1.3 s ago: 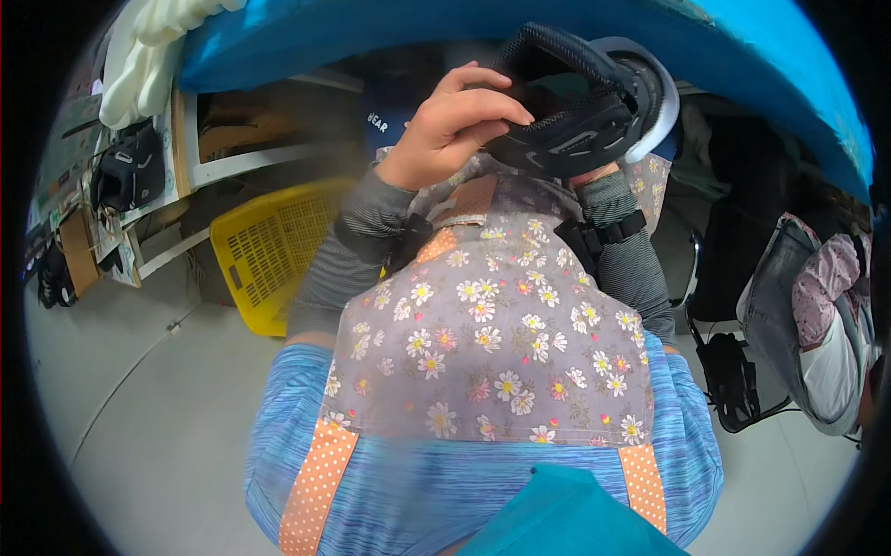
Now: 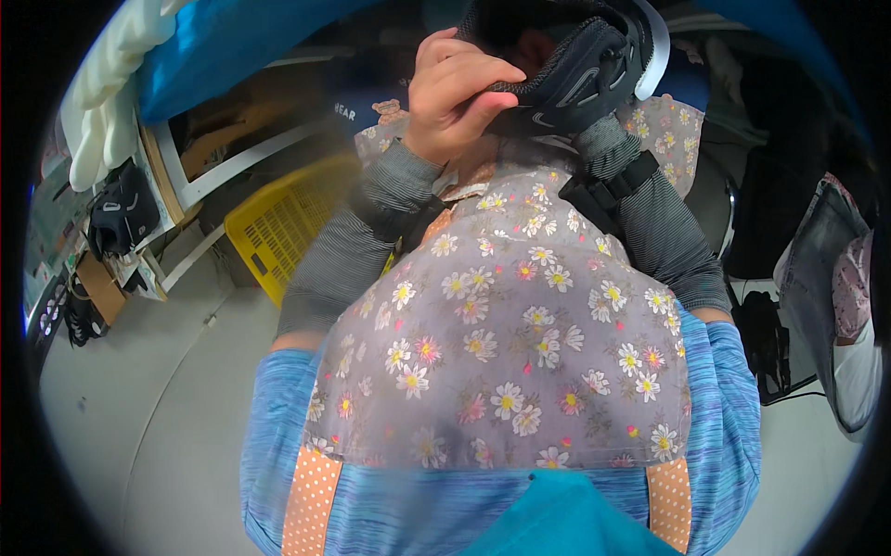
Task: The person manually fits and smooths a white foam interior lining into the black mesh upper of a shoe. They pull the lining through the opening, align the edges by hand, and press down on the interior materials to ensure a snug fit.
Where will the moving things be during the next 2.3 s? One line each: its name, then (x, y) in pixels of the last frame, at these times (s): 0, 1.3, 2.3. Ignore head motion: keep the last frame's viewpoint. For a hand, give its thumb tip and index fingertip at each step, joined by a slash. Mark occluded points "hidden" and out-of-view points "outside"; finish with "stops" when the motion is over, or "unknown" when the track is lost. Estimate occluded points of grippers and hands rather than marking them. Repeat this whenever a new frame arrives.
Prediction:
black mesh shoe upper with white trim: (568, 61) (582, 67) (583, 47)
left hand: (518, 103)/(516, 79) (527, 92)/(525, 81) (483, 103)/(483, 48)

